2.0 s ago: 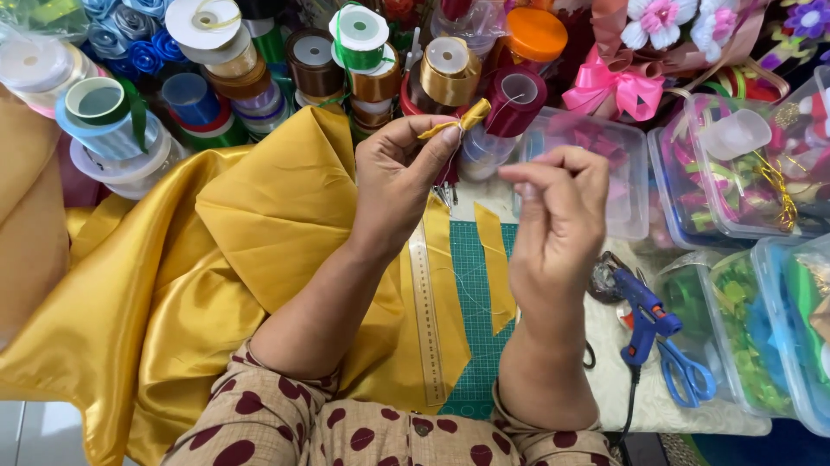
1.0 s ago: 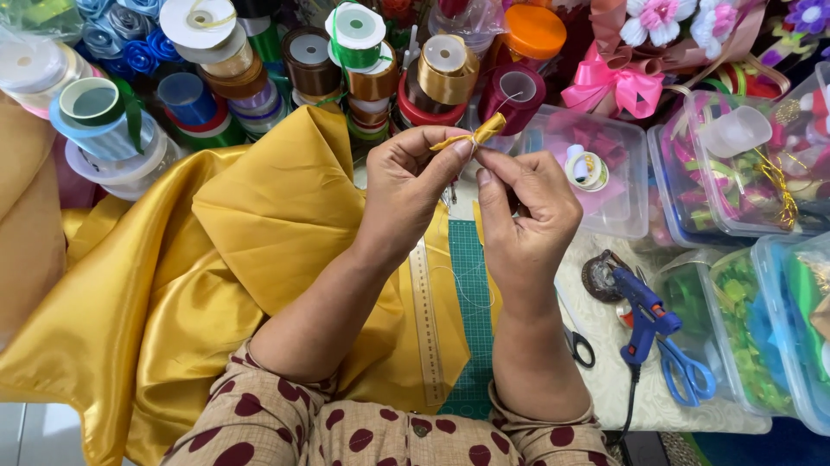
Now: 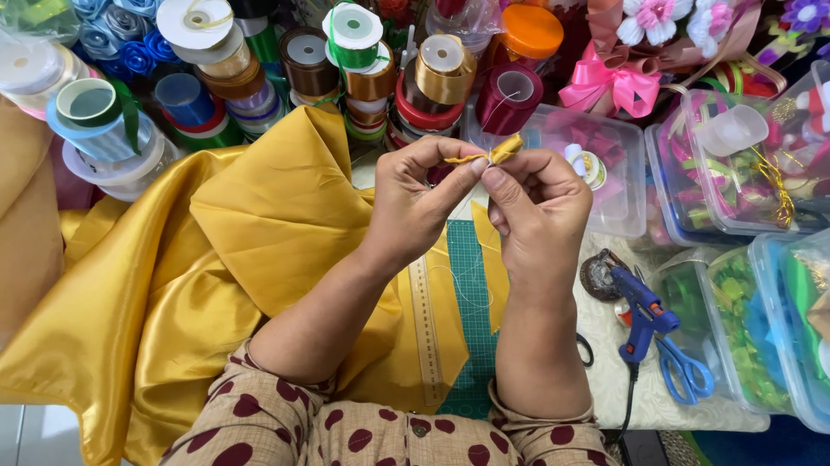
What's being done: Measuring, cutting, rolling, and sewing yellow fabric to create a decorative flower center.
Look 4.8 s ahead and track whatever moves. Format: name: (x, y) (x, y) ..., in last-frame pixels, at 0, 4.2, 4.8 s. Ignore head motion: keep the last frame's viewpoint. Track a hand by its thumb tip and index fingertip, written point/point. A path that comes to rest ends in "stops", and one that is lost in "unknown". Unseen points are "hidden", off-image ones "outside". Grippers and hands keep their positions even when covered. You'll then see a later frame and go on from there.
small rolled yellow fabric piece: (498, 150) (341, 67) (382, 90)
sewing needle with white thread: (489, 159) hidden (537, 102)
left hand: (487, 161)/(487, 151) (327, 79)/(332, 78) (363, 103)/(360, 96)
right hand: (487, 168)/(497, 167) (774, 340)/(761, 328) (565, 95)/(547, 96)

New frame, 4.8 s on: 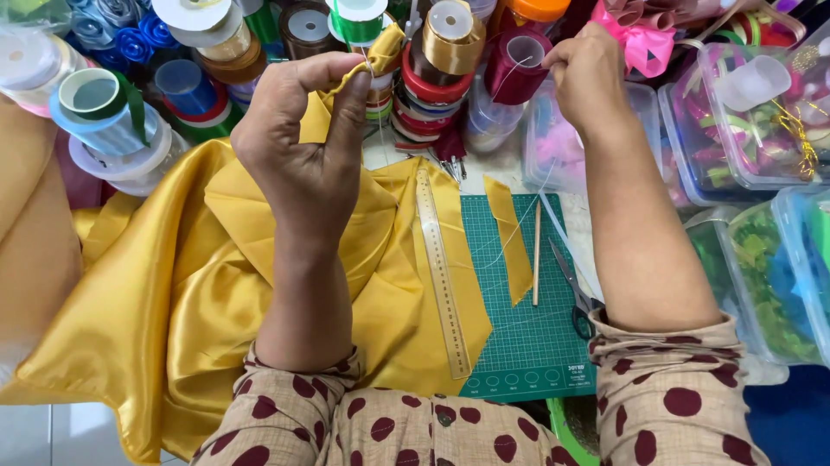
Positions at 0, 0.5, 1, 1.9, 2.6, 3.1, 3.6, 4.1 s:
small rolled yellow fabric piece: (377, 54) (390, 58) (411, 70) (458, 87) (505, 115) (514, 123) stops
black-handled scissors: (578, 295) (578, 295) (578, 295) (583, 304) (520, 242) (523, 237) stops
left hand: (359, 71)/(355, 63) (373, 74)/(366, 69) (397, 77)/(394, 73) (441, 99)/(446, 90) (485, 123)/(495, 112) (491, 133)/(501, 122) stops

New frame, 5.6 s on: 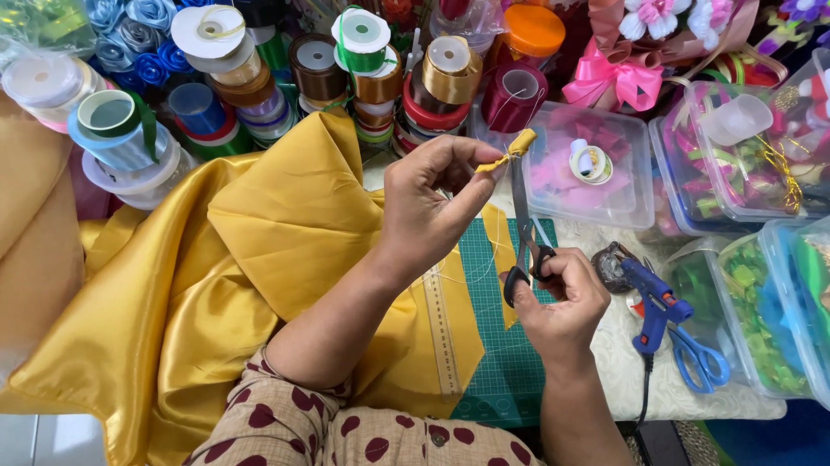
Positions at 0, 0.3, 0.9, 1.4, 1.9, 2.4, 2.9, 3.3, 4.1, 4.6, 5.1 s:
small rolled yellow fabric piece: (515, 149) (517, 150) (513, 150) (512, 152) (515, 157) (554, 224) (528, 245) (536, 228) (544, 244) (501, 283) (485, 305)
black-handled scissors: (527, 239) (529, 239) (537, 244) (535, 236) (561, 249) (598, 222) (580, 236) (598, 255) (533, 293) (507, 332) (493, 363)
left hand: (495, 170)/(494, 157) (493, 172)/(497, 157) (487, 165)/(497, 152) (486, 166)/(498, 160) (489, 171)/(500, 163) (528, 240)/(530, 237) (524, 249)/(526, 237) (524, 233)/(532, 224) (535, 244)/(532, 228) (494, 286)/(488, 262) (479, 312)/(468, 285)
right hand: (516, 269)/(542, 281) (511, 265)/(540, 279) (521, 267)/(547, 285) (536, 265)/(558, 278) (535, 263)/(550, 280) (531, 238)/(547, 239) (530, 256)/(545, 252) (546, 283)/(547, 279) (505, 324)/(506, 318) (489, 357)/(492, 359) (483, 382)/(488, 396)

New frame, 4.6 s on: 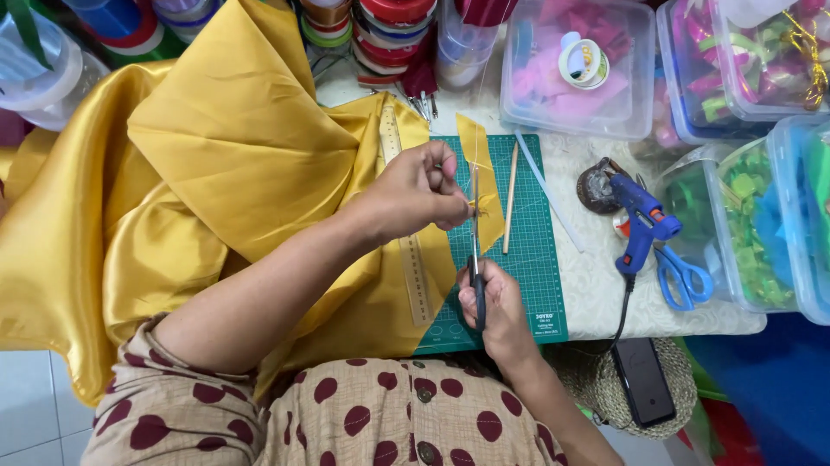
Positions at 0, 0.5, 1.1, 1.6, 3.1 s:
small rolled yellow fabric piece: (472, 207) (458, 233) (444, 211) (437, 218) hidden
black-handled scissors: (476, 259) (466, 292) (539, 258) (554, 244) (549, 256)
left hand: (463, 210)/(457, 184) (450, 240)/(440, 212) (440, 220)/(443, 203) (447, 232)/(449, 203) unknown
right hand: (459, 286)/(463, 287) (456, 312)/(462, 324) (531, 297)/(551, 293) (546, 254)/(565, 240) (411, 290)/(405, 281)

